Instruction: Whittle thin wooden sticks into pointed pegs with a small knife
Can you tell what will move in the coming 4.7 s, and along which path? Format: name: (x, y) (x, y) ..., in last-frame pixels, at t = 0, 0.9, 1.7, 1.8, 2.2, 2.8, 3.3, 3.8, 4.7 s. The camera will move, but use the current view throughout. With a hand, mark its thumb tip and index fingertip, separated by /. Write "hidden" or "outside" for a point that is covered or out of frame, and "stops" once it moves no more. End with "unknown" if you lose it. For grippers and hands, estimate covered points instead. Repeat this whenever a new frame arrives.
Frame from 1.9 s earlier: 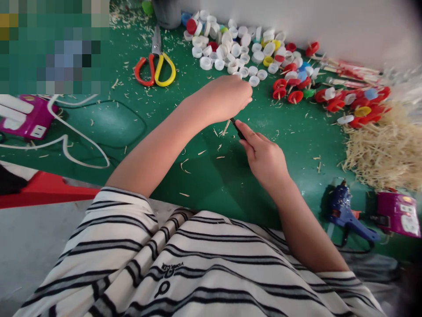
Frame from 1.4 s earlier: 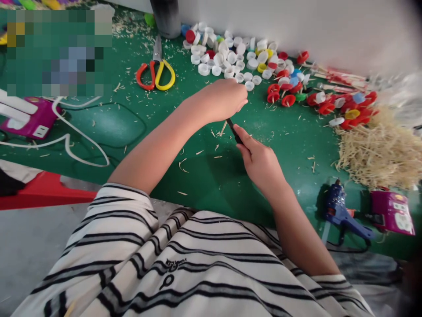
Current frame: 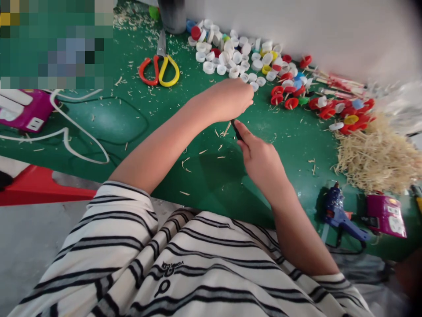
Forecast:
red and black utility knife: (237, 130) (234, 130) (233, 129) (235, 130) (234, 132) (234, 131) (232, 145) (238, 134) (232, 135)
left hand: (246, 106)/(241, 113) (244, 105)/(237, 113) (247, 104)/(241, 115) (246, 103)/(239, 114) (246, 101)/(239, 114) (245, 102)/(236, 114) (240, 98)/(232, 114) (241, 99)/(233, 113) (245, 102)/(237, 116)
right hand: (243, 142)/(238, 121) (240, 141)/(235, 120) (242, 140)/(234, 119) (242, 140)/(235, 119) (240, 146)/(235, 125) (241, 141)/(235, 121) (240, 158)/(233, 139) (246, 147)/(239, 126) (240, 147)/(234, 127)

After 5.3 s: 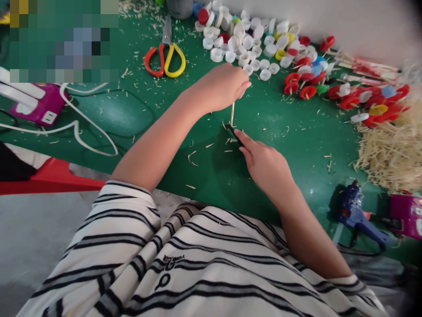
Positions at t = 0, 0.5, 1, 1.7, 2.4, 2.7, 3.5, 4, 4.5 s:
red and black utility knife: (236, 137) (245, 130) (246, 127) (246, 131) (242, 130) (242, 126) (242, 131) (239, 127) (239, 127)
thin wooden stick: (233, 111) (233, 120) (235, 117) (235, 116) (235, 114) (234, 119) (236, 114) stops
left hand: (249, 85)/(241, 104) (251, 91)/(255, 94) (253, 95)/(260, 92) (254, 91)/(257, 99) (257, 89)/(255, 100) (256, 91)/(254, 100) (256, 89)/(253, 101) stops
right hand: (245, 147)/(237, 129) (251, 142)/(245, 121) (254, 136)/(246, 116) (253, 144)/(246, 123) (248, 144)/(244, 123) (248, 137)/(241, 116) (249, 145)/(243, 124) (246, 137)/(239, 118) (246, 139)/(240, 119)

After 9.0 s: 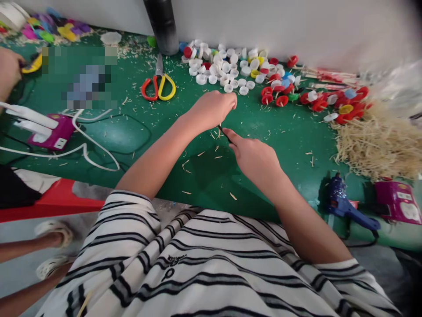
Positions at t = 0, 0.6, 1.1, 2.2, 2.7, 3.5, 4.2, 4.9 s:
red and black utility knife: (227, 137) (228, 141) (227, 138) (226, 141) (233, 153) (227, 139) stops
right hand: (234, 145)/(227, 129) (234, 151)/(230, 133) (233, 144)/(227, 128) (239, 152)/(225, 131) (243, 164)/(230, 146) (234, 146)/(225, 130) stops

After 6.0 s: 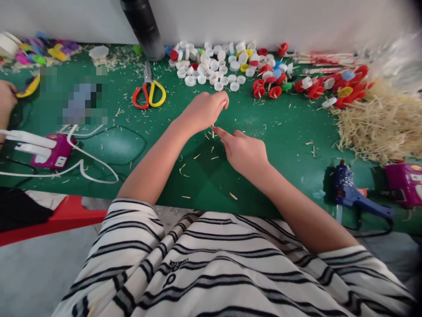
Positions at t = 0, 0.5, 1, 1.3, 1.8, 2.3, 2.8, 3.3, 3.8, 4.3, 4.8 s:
red and black utility knife: (219, 136) (223, 137) (221, 137) (237, 138) (245, 119) (260, 118) (260, 119) (375, 73) outside (368, 156) (265, 171)
thin wooden stick: (213, 129) (214, 129) (215, 128) (215, 118) (224, 115) (226, 113) (226, 118) (231, 112) (233, 125) (230, 125) (240, 137)
left hand: (224, 102)/(226, 109) (223, 103)/(227, 110) (224, 110)/(226, 116) (220, 93)/(223, 100) (234, 94)/(239, 93) (234, 80)/(236, 93) (244, 90)/(242, 103) (235, 100)/(230, 85) (233, 127)/(238, 115) (230, 128)/(236, 122) (236, 142)/(245, 141)
right hand: (228, 142)/(217, 128) (234, 146)/(223, 132) (227, 144)/(218, 132) (234, 140)/(229, 124) (232, 128)/(232, 130) (243, 126)/(240, 131) (243, 130)/(240, 137) (332, 89)/(322, 100) outside (352, 166)/(362, 136) (268, 177)/(252, 161)

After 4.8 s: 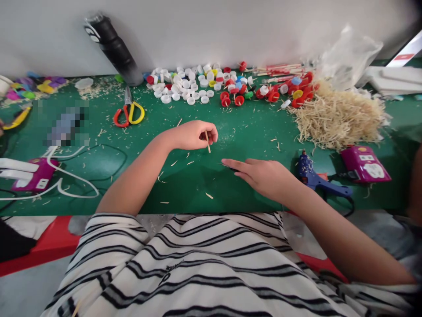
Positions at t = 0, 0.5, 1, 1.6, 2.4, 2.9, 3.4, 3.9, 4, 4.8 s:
red and black utility knife: (234, 168) (232, 169) (235, 172) (225, 179) (222, 156) (226, 152) (226, 146) (224, 146) (225, 147) (232, 148)
thin wooden stick: (208, 141) (208, 146) (209, 145) (211, 142) (209, 139) (214, 139) (211, 143) (211, 143) (211, 144) (220, 139)
left hand: (205, 146)/(214, 144) (209, 137)/(215, 143) (210, 140)/(213, 143) (210, 139)/(213, 139) (207, 144)/(208, 140) (214, 136)/(214, 138) (218, 132)/(209, 140) (215, 132)/(205, 143) (215, 132)/(208, 144) (207, 110)/(212, 96)
right hand: (236, 173)/(223, 161) (238, 172)/(228, 164) (241, 175)/(233, 166) (235, 179)/(222, 174) (226, 158)/(217, 151) (227, 155)/(219, 147) (229, 149)/(222, 142) (228, 149)/(221, 142) (228, 151)/(221, 143) (234, 152)/(227, 147)

